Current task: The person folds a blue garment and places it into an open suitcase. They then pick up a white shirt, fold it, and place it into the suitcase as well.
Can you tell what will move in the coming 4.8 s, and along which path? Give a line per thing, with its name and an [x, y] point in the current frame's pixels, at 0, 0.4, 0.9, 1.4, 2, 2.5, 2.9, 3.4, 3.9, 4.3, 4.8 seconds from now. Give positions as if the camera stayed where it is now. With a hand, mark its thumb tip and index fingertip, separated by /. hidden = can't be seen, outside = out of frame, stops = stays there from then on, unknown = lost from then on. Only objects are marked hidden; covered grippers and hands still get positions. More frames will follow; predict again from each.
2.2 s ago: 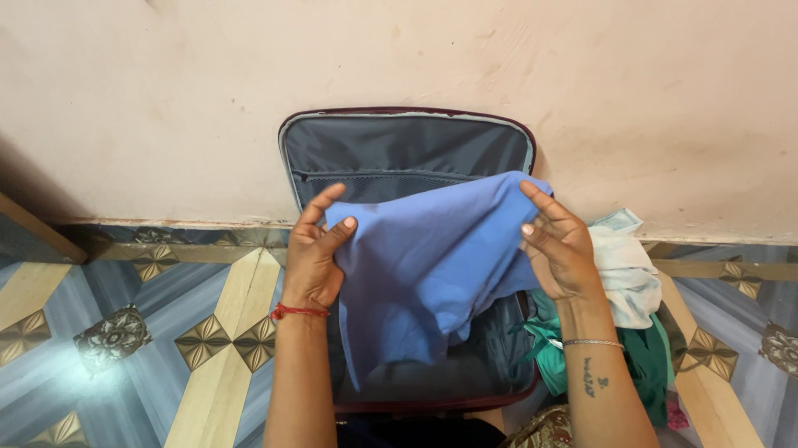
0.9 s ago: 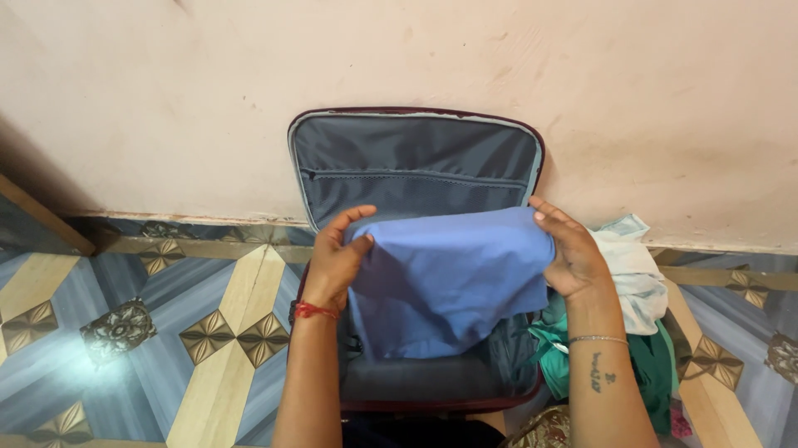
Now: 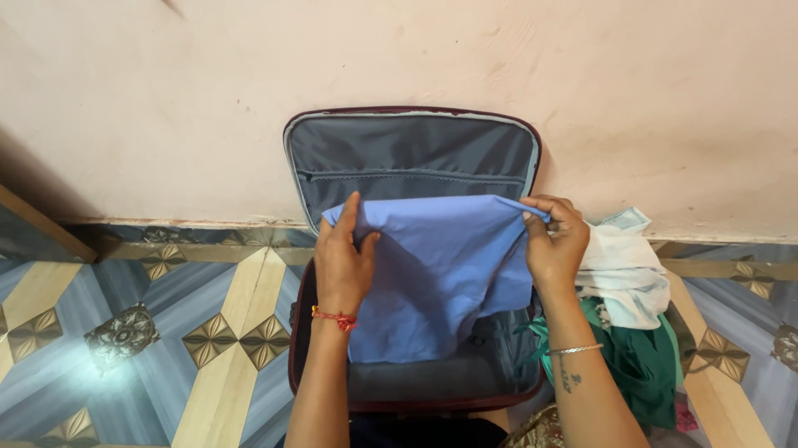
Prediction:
blue garment with pink drawstring: [430, 268] [437, 276] [451, 289] [456, 291] [459, 293] [462, 297] [465, 303] [456, 313] [427, 310] [422, 302] [433, 323]
left hand: [374, 234]/[357, 195] [366, 235]/[357, 225] [381, 257]/[383, 239] [393, 248]/[393, 240] [421, 261]/[426, 252] [414, 289]/[448, 250] [429, 283]/[452, 266] [431, 287]/[458, 264] [410, 268]/[434, 228] [402, 256]/[423, 212] [419, 280]/[451, 242]
right hand: [524, 214]/[523, 200] [526, 209]/[527, 207] [529, 211]/[527, 208] [518, 217]/[517, 212] [522, 221]/[513, 224] [498, 233]/[494, 230] [487, 238]/[488, 232] [463, 252]/[463, 241] [448, 273]/[451, 256] [454, 255]/[455, 243] [454, 247]/[452, 233]

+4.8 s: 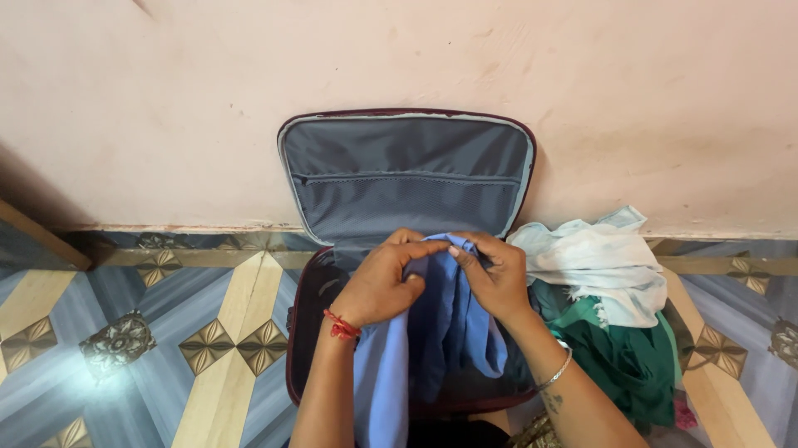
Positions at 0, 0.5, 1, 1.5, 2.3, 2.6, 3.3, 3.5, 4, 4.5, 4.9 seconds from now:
blue garment with pink drawstring: [430, 326] [434, 314] [429, 316] [416, 333] [417, 332] [416, 338] [423, 315] [419, 316] stops
left hand: [415, 283]/[447, 244] [413, 268]/[436, 243] [419, 259]/[433, 236] [415, 252]/[413, 218] [411, 253]/[414, 218] [420, 269]/[438, 229] [400, 262]/[407, 251] [397, 250]/[410, 239] [401, 253]/[419, 244] [401, 250]/[419, 243] [408, 256]/[425, 246]
right hand: [451, 249]/[448, 236] [464, 241]/[463, 229] [461, 250]/[464, 237] [429, 277]/[429, 262] [423, 276]/[417, 267] [426, 280]/[429, 251] [444, 265]/[435, 256] [450, 268]/[439, 238] [458, 281]/[432, 270] [457, 277]/[454, 280] [455, 291]/[433, 291]

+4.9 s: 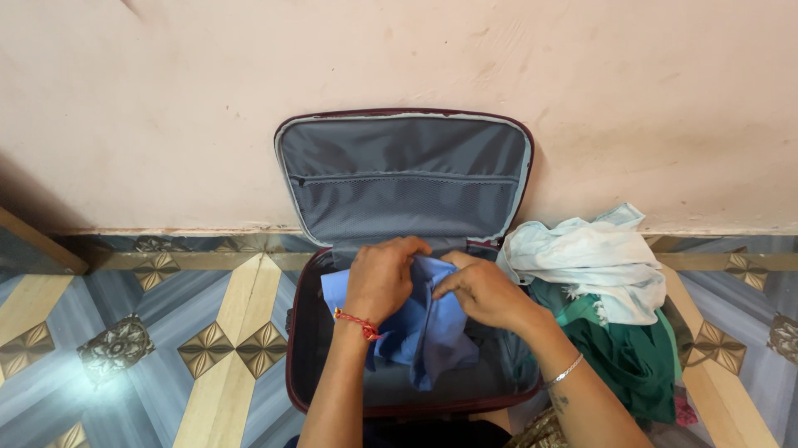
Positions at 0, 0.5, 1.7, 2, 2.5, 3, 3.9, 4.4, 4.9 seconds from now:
blue garment with pink drawstring: [418, 320] [419, 319] [433, 258] [447, 246] [462, 247] [477, 224] [517, 246] [504, 281] [450, 322]
left hand: [408, 257]/[425, 248] [404, 258]/[421, 253] [379, 251]/[378, 210] [393, 263]/[391, 244] [400, 301]/[400, 274] [435, 257]/[423, 234] [505, 320]/[495, 278] [489, 332]/[490, 308] [432, 270]/[440, 265]
right hand: [456, 292]/[434, 293] [440, 288]/[431, 282] [492, 218]/[482, 184] [521, 198]/[519, 160] [537, 215]/[523, 166] [583, 197]/[563, 148] [605, 190]/[600, 142] [555, 184]/[566, 154] [499, 222]/[484, 220]

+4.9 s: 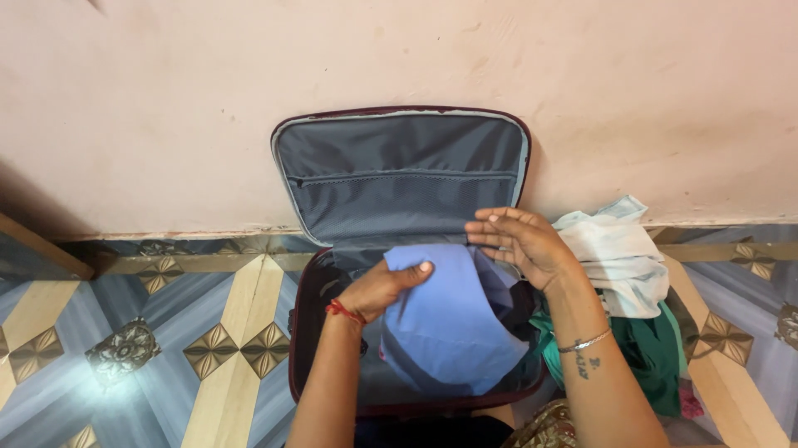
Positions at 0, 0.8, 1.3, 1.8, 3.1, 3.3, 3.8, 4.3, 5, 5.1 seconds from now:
blue garment with pink drawstring: [449, 317] [430, 299] [444, 280] [455, 283] [472, 295] [479, 290] [474, 288] [484, 295] [479, 316] [479, 316]
left hand: [429, 266]/[438, 261] [398, 254]/[405, 238] [382, 254]/[391, 238] [388, 238]/[392, 220] [392, 252]/[413, 230] [401, 244]/[410, 238] [397, 231]/[403, 223] [430, 262]/[389, 189] [447, 308]/[436, 277] [445, 305]/[432, 277]
right hand: [494, 216]/[480, 215] [449, 240]/[431, 251] [534, 213]/[503, 209] [543, 210]/[526, 194] [489, 273]/[483, 276] [500, 261]/[497, 264] [502, 244]/[497, 247] [488, 254]/[480, 257] [485, 265]/[476, 269] [486, 263]/[477, 267]

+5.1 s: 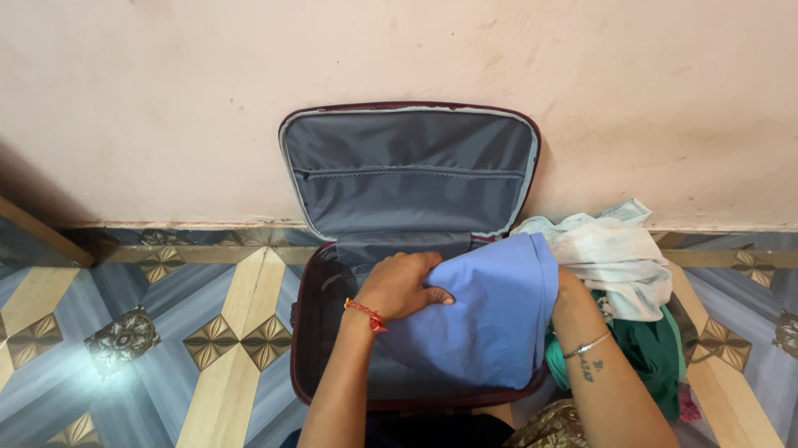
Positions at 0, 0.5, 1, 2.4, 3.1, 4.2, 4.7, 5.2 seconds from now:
blue garment with pink drawstring: [484, 314] [466, 309] [431, 305] [410, 267] [374, 237] [374, 242] [382, 227] [437, 219]
left hand: [452, 302]/[439, 273] [437, 285]/[441, 267] [429, 292]/[427, 279] [390, 228]/[394, 227] [343, 213]/[351, 203] [341, 218]/[352, 206] [329, 211]/[343, 198] [381, 212]/[391, 202]
right hand: [491, 261]/[481, 265] [503, 233]/[491, 233] [458, 246]/[461, 219] [451, 279]/[470, 217] [371, 301]/[417, 254] [395, 289]/[398, 271] [454, 224]/[428, 224] [522, 200]/[477, 187]

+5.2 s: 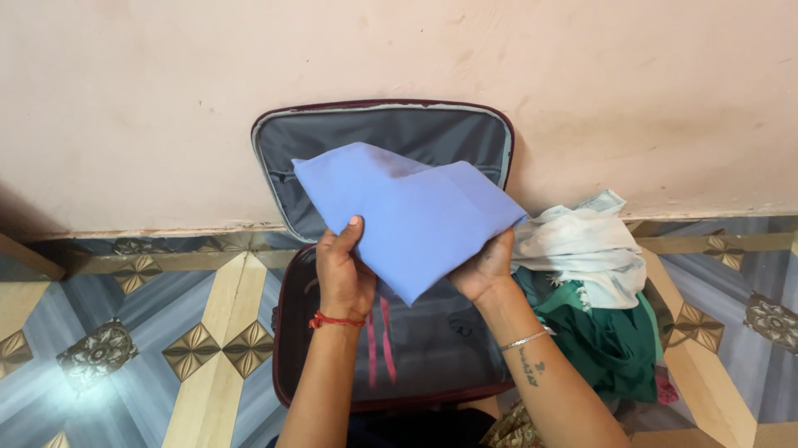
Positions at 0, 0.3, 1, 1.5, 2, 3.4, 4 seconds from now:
blue garment with pink drawstring: [411, 221] [439, 219] [429, 233] [445, 240] [458, 226] [405, 294] [402, 308]
left hand: [354, 217]/[365, 206] [370, 235]/[374, 227] [344, 215]/[341, 203] [365, 227]/[364, 224] [385, 223]/[408, 221] [372, 241]/[389, 230] [402, 245]/[415, 253]
right hand: [495, 199]/[451, 188] [530, 199]/[490, 178] [517, 199]/[478, 192] [521, 203]/[482, 194] [552, 208]/[510, 186] [506, 222]/[491, 199] [435, 265]/[442, 220]

